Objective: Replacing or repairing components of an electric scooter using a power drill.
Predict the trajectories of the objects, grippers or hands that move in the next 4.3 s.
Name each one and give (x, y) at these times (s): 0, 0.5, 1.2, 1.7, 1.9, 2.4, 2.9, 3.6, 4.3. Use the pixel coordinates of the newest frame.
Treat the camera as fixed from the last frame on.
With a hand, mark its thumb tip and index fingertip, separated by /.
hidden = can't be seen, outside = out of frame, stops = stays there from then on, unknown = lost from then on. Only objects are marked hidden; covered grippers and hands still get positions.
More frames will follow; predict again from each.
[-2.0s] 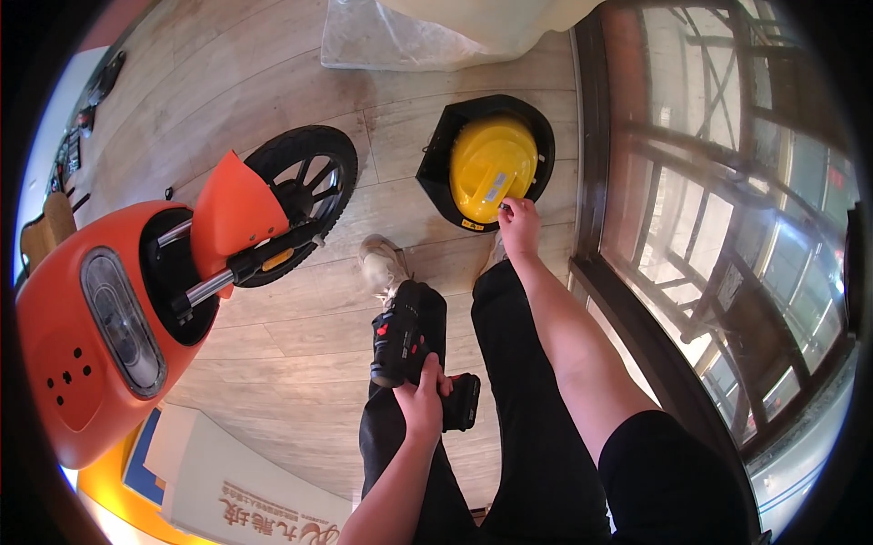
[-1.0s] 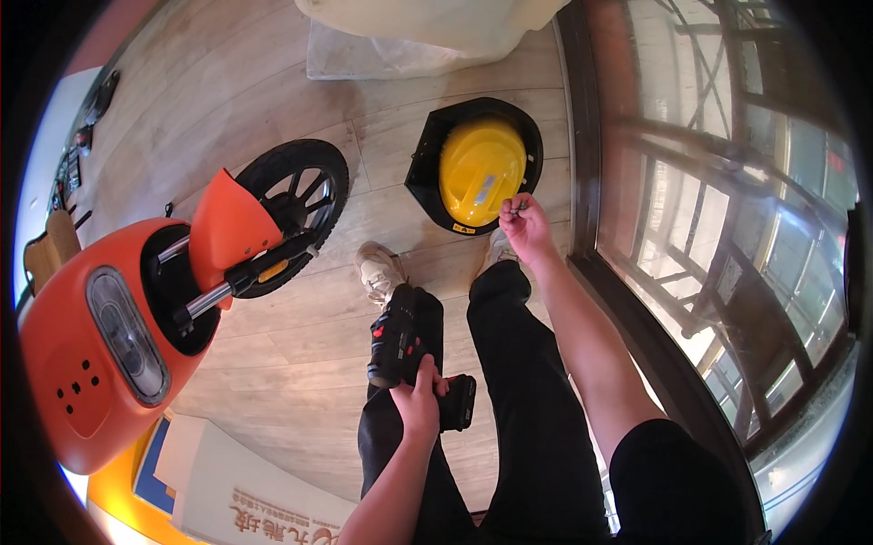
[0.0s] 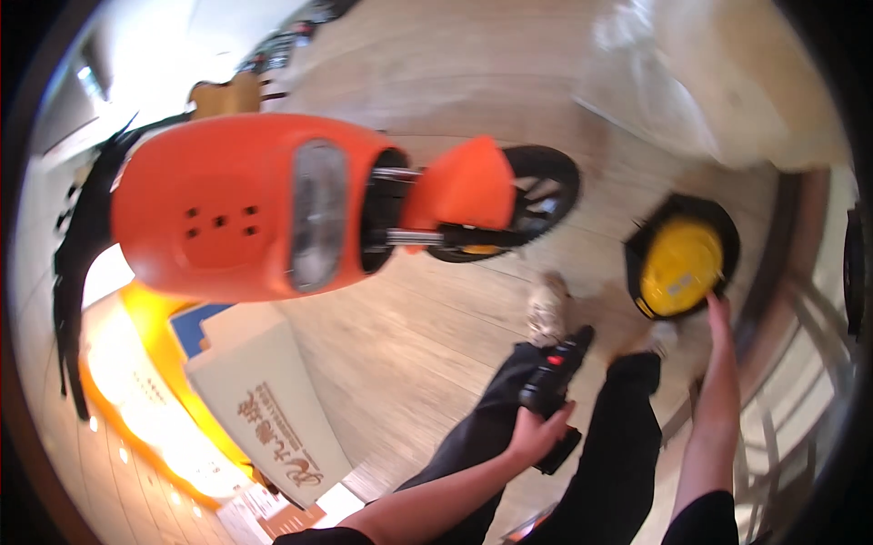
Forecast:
black and red cordless drill: (554, 381) (554, 376) (455, 448) (349, 487) (317, 487) (355, 500) (450, 442) (506, 373) (516, 380)
black basket with yellow helmet: (681, 259) (665, 262) (583, 428) hidden hidden hidden (192, 375) outside outside
left hand: (571, 403)/(566, 400) (569, 403)/(565, 401) (454, 488)/(452, 495) (343, 538)/(330, 508) (306, 538)/(304, 519) (334, 516)/(331, 496) (458, 441)/(464, 439) (507, 364)/(505, 373) (508, 369)/(507, 380)
right hand: (707, 286)/(707, 295) (726, 294)/(731, 293) (700, 348)/(706, 347) outside unknown

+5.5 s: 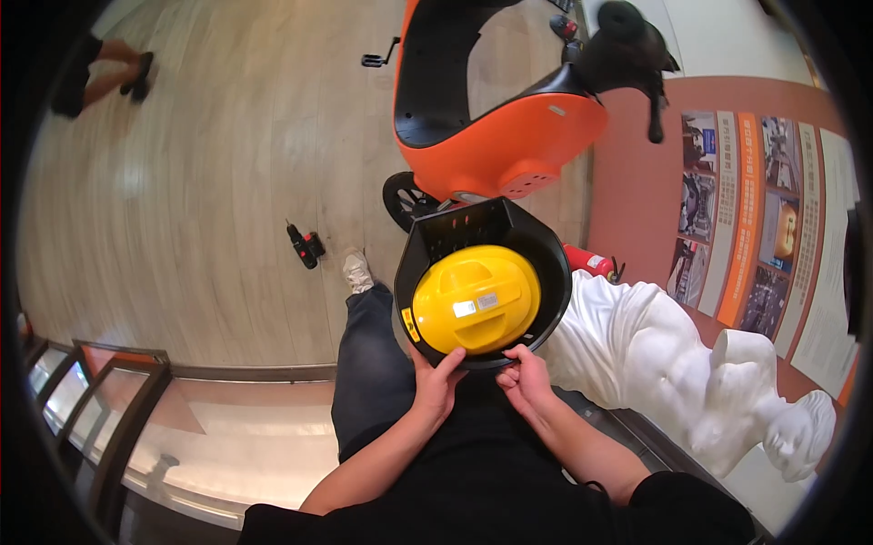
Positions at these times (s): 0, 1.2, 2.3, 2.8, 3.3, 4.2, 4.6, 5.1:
black basket with yellow helmet: (480, 286) (502, 242) stops
handful of metal screws: hidden hidden (572, 264) (567, 266) (555, 234) (534, 185) (532, 180) (533, 177)
left hand: (465, 356)/(425, 327) (476, 315)/(464, 285) (472, 317)/(459, 284) (475, 318)/(462, 284) stops
right hand: (508, 350)/(519, 358) (520, 312)/(532, 321) (592, 251)/(554, 239) (575, 256)/(551, 239) (561, 203)/(551, 204) (540, 190)/(538, 186) (538, 184)/(537, 178) (541, 182)/(536, 179)

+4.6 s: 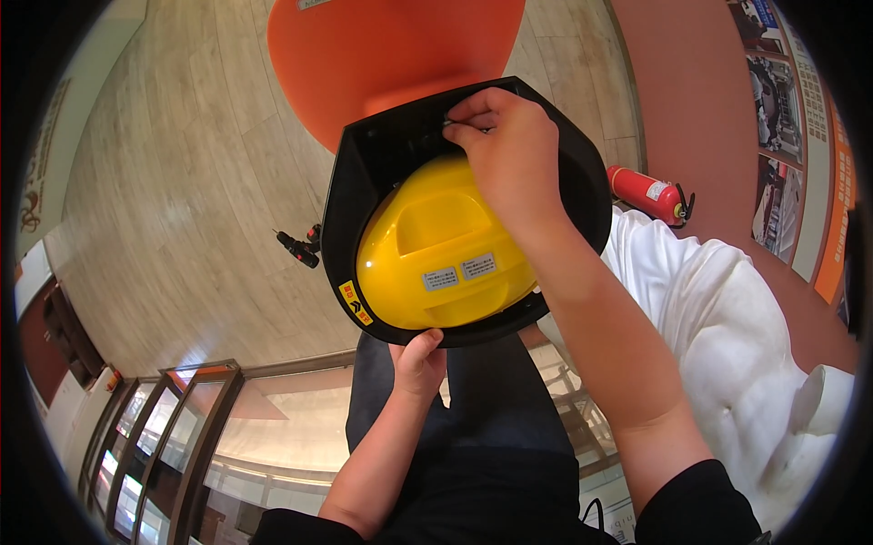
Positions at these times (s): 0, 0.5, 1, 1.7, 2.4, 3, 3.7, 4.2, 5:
right hand: (463, 126)/(460, 117) (466, 122)/(460, 118) (457, 127)/(456, 129) (455, 127)/(459, 139) (458, 123)/(466, 135) (460, 120)/(467, 132) (464, 131)/(467, 139) stops

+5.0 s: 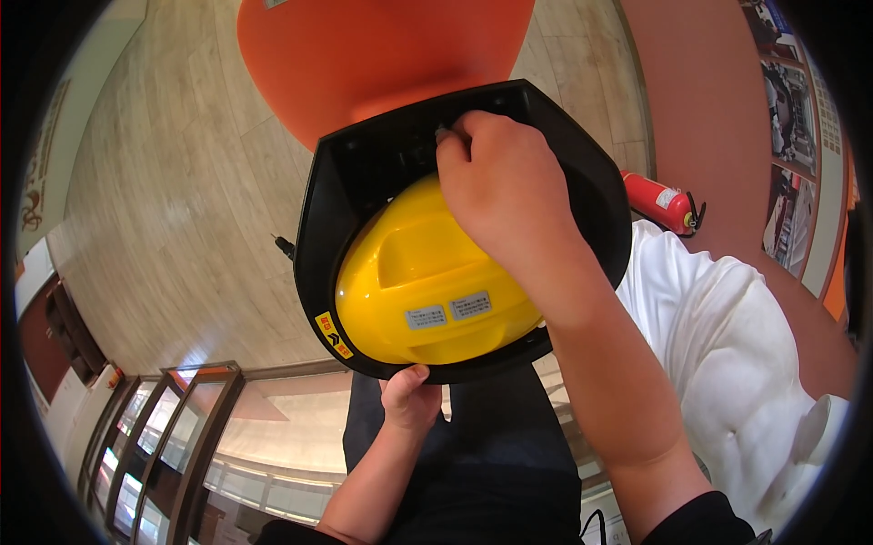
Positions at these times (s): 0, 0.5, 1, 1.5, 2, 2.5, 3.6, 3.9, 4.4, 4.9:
black basket with yellow helmet: (456, 238) (456, 237) (452, 234) (450, 231) (450, 230) (455, 231) (463, 234) (466, 234) (463, 233) (460, 270)
handful of metal screws: (442, 131) (445, 137) (449, 142) (439, 131) (438, 121) (442, 118) hidden hidden hidden (516, 171)
left hand: (414, 374)/(414, 322) (416, 374)/(415, 324) (413, 373)/(415, 322) (412, 366)/(409, 313) (414, 364)/(410, 311) (425, 362)/(412, 311) (430, 362)/(415, 317) (433, 363)/(419, 316) (432, 362)/(415, 314) (423, 384)/(417, 336)
right hand: (454, 135)/(463, 155) (441, 132)/(457, 151) (457, 152)/(476, 161) (448, 146)/(463, 154) (445, 134)/(458, 140) (444, 126)/(456, 139) (448, 125)/(462, 129) (448, 120)/(464, 135) (450, 125)/(464, 139) (513, 194)/(528, 199)

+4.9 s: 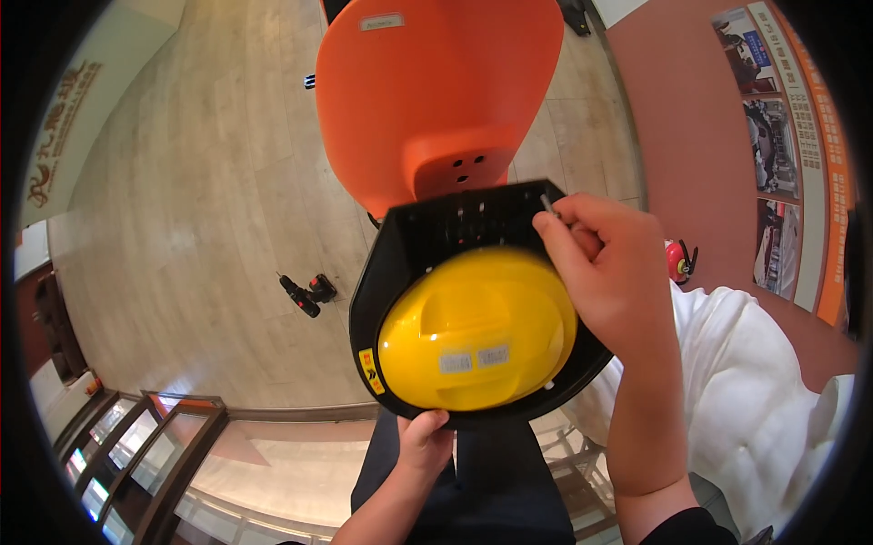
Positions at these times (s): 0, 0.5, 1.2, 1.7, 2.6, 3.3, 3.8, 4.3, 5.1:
black basket with yellow helmet: (480, 309) (422, 373) (403, 363) (405, 360) (407, 356) (412, 355) (414, 361) (381, 360) (384, 365)
handful of metal screws: (548, 206) (489, 169) hidden hidden (484, 157) hidden hidden hidden hidden
orange scooter front panel: (436, 93) (436, 93) (436, 93) (436, 93) (436, 93) (436, 93) (436, 93) (436, 101) (437, 121)
left hand: (439, 418)/(434, 372) (381, 461)/(383, 419) (362, 455)/(364, 412) (364, 454)/(368, 411) (365, 451)/(369, 409) (370, 451)/(370, 409) (376, 450)/(376, 405) (348, 452)/(349, 407) (356, 456)/(353, 411)
right hand: (546, 225)/(557, 231) (490, 182)/(500, 185) (487, 158)/(473, 172) (493, 158)/(490, 174) (501, 148)/(475, 175) (490, 154)/(471, 179) (555, 168)/(542, 174) (568, 10)/outside (526, 36)/(541, 6)

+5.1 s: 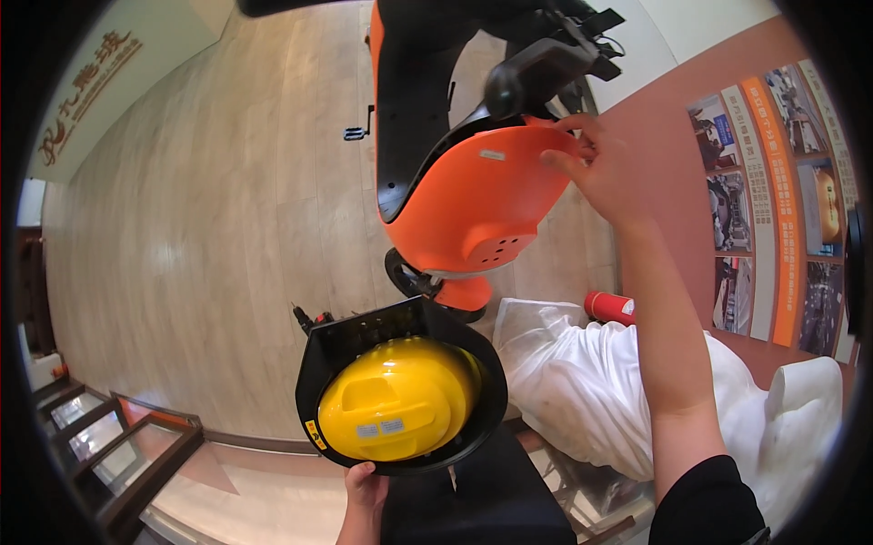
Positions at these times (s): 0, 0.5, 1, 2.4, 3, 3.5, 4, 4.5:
black basket with yellow helmet: (400, 388) (392, 395) (373, 403) (381, 402) (377, 397) (378, 396) (393, 395) (395, 396)
handful of metal screws: hidden hidden hidden hidden (518, 280) (517, 255) (517, 257) (509, 243)
left hand: (371, 467)/(367, 429) (371, 472)/(360, 435) (357, 478)/(347, 442) (367, 476)/(357, 443) (356, 474)/(353, 440) (358, 475)/(357, 440) (369, 478)/(366, 442) (369, 477)/(371, 444)
right hand: (550, 152)/(560, 129) (542, 130)/(554, 112) (550, 133)/(570, 127) (601, 198)/(590, 203) (528, 288)/(517, 283) (514, 260)/(517, 256) (517, 259)/(522, 256) (507, 249)/(512, 247)

